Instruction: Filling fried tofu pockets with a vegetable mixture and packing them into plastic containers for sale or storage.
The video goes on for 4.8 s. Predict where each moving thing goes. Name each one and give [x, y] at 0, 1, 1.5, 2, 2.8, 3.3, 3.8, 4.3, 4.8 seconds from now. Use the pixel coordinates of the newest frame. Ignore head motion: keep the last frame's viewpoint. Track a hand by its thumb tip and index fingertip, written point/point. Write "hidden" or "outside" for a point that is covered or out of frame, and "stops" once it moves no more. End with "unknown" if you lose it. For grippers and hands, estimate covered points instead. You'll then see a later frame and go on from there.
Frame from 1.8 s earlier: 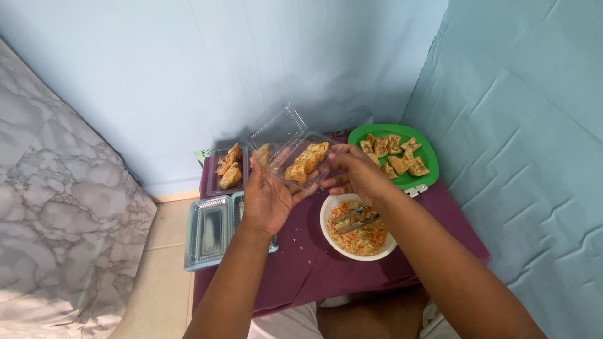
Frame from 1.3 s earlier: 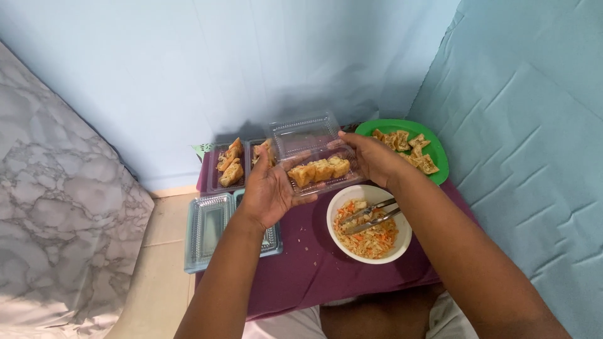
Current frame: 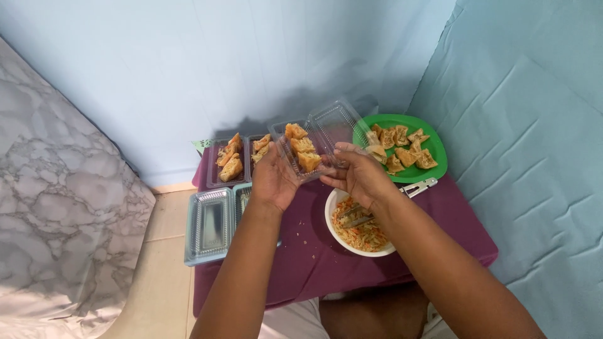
clear plastic clamshell container: [315, 144] [313, 150] [310, 150] [291, 156] stops
stuffed fried tofu pocket: [309, 162] [304, 170] [304, 162] [304, 162] [304, 162] [298, 157] [296, 150] [295, 155] [298, 155]
left hand: [270, 141]/[289, 133] [277, 141]/[284, 144] [283, 135]/[281, 140] [273, 126]/[275, 135] [276, 128]/[274, 139] [273, 126]/[272, 136] [269, 126]/[271, 133] [261, 127]/[264, 124] [268, 130]/[268, 125]
right hand: [339, 150]/[342, 147] [350, 156]/[354, 131] [348, 160]/[351, 132] [339, 148]/[352, 110] [304, 171]/[287, 122] [302, 176]/[286, 145] [292, 166]/[293, 147] [280, 152]/[300, 149] [272, 147]/[304, 139]

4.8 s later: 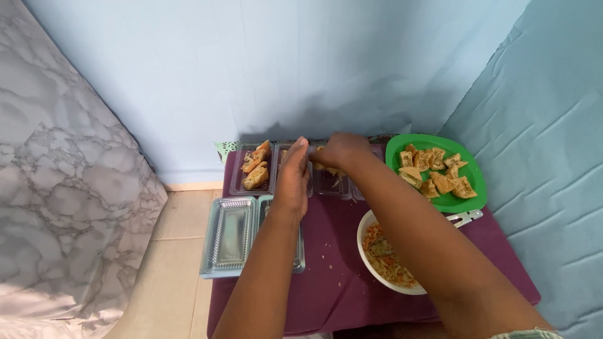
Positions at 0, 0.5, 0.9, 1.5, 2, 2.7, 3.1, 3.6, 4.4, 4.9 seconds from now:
stuffed fried tofu pocket: [329, 168] [335, 171] [335, 171] [334, 182] stops
left hand: [306, 141]/[302, 134] [314, 142]/[307, 140] stops
right hand: [304, 158]/[336, 152] [311, 156]/[337, 153] [335, 155]/[336, 161] [335, 167]/[331, 163] [351, 191]/[346, 175] [344, 173]/[334, 161] [342, 169]/[335, 160] [336, 154]/[321, 148] [331, 149]/[332, 153] [327, 183]/[321, 142]

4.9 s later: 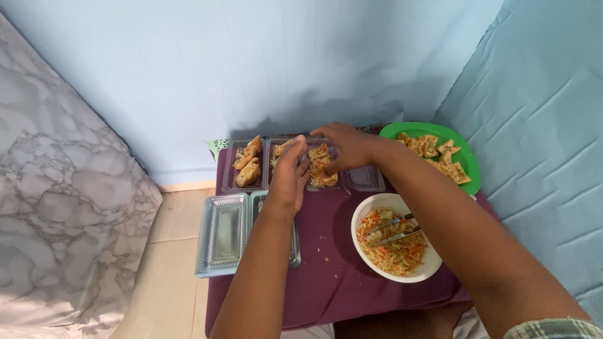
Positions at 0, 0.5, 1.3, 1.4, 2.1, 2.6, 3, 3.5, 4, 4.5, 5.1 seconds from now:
left hand: [302, 136]/[298, 137] [302, 137]/[297, 137] [299, 137]/[295, 136] [291, 136]/[290, 132] [269, 132]/[285, 136] [286, 133]/[296, 139] [318, 129]/[299, 114] [394, 201]/[376, 166] [450, 242]/[423, 183] [403, 206]/[364, 168] [380, 240]/[351, 211]
right hand: [320, 177]/[313, 135] [327, 184]/[311, 147] [324, 181]/[312, 135] [322, 169]/[314, 128] [334, 167]/[334, 136] [324, 167]/[333, 137] [333, 142]/[351, 113] [423, 218]/[389, 172] [460, 223]/[421, 176] [461, 234]/[432, 177] [441, 252]/[453, 228]

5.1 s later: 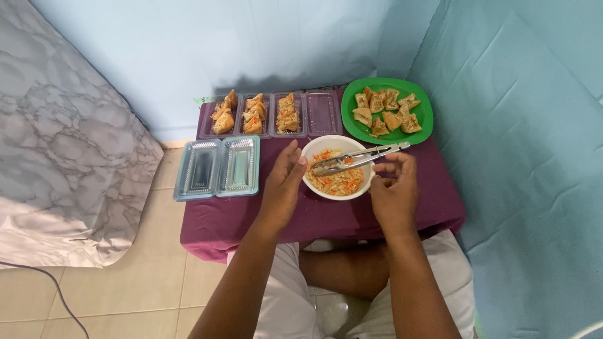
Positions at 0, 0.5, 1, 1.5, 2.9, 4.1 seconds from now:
white bowl of vegetable mixture: [337, 168] [320, 164] stops
left hand: [304, 156]/[295, 141] [285, 149]/[280, 138] [259, 144]/[265, 129] [256, 150]/[264, 132] [261, 178]/[260, 151] [263, 151]/[258, 129]
right hand: [375, 180]/[387, 159] [351, 179]/[355, 160] [266, 210]/[267, 184] [285, 209]/[275, 189] [291, 210]/[280, 208] [283, 201]/[275, 198]

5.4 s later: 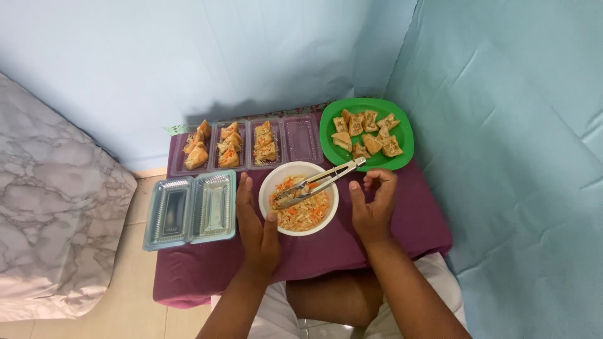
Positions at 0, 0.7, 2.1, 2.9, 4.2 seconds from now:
white bowl of vegetable mixture: [299, 199] [297, 201] [290, 188] [287, 194] [289, 194]
metal tongs: [319, 183] [316, 180] [315, 152] [309, 187] [301, 207]
left hand: [271, 213]/[250, 180] [266, 197]/[265, 182] [257, 186]/[268, 167] [254, 188]/[268, 170] [255, 189]/[268, 174]
right hand: [355, 181]/[368, 178] [328, 170]/[329, 162] [312, 157]/[315, 143] [305, 191]/[305, 187] [293, 211]/[298, 206]

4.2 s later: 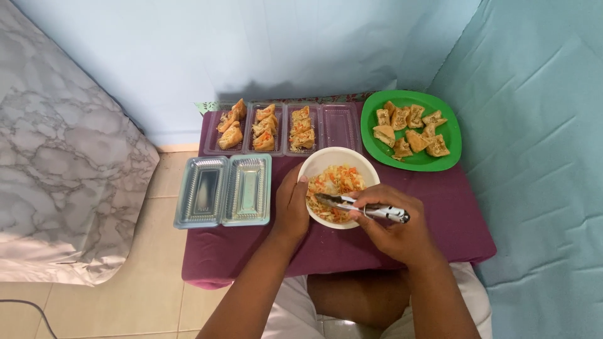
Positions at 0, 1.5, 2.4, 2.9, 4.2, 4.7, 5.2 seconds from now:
white bowl of vegetable mixture: [337, 187] [337, 190] [341, 194] [332, 209] [336, 226] [351, 201] [351, 200]
metal tongs: [362, 207] [378, 195] [374, 206] [390, 232] [389, 259] [397, 199] [380, 190]
left hand: [302, 179]/[315, 163] [303, 181]/[316, 165] [306, 181]/[321, 165] [287, 202]/[298, 181] [291, 218]/[302, 197] [314, 188]/[327, 171] [316, 184]/[330, 167]
right hand: [349, 209]/[356, 205] [369, 197]/[375, 195] [362, 211]/[370, 205] [374, 238]/[383, 233] [377, 268]/[385, 257] [387, 194]/[396, 199] [372, 192]/[381, 189]

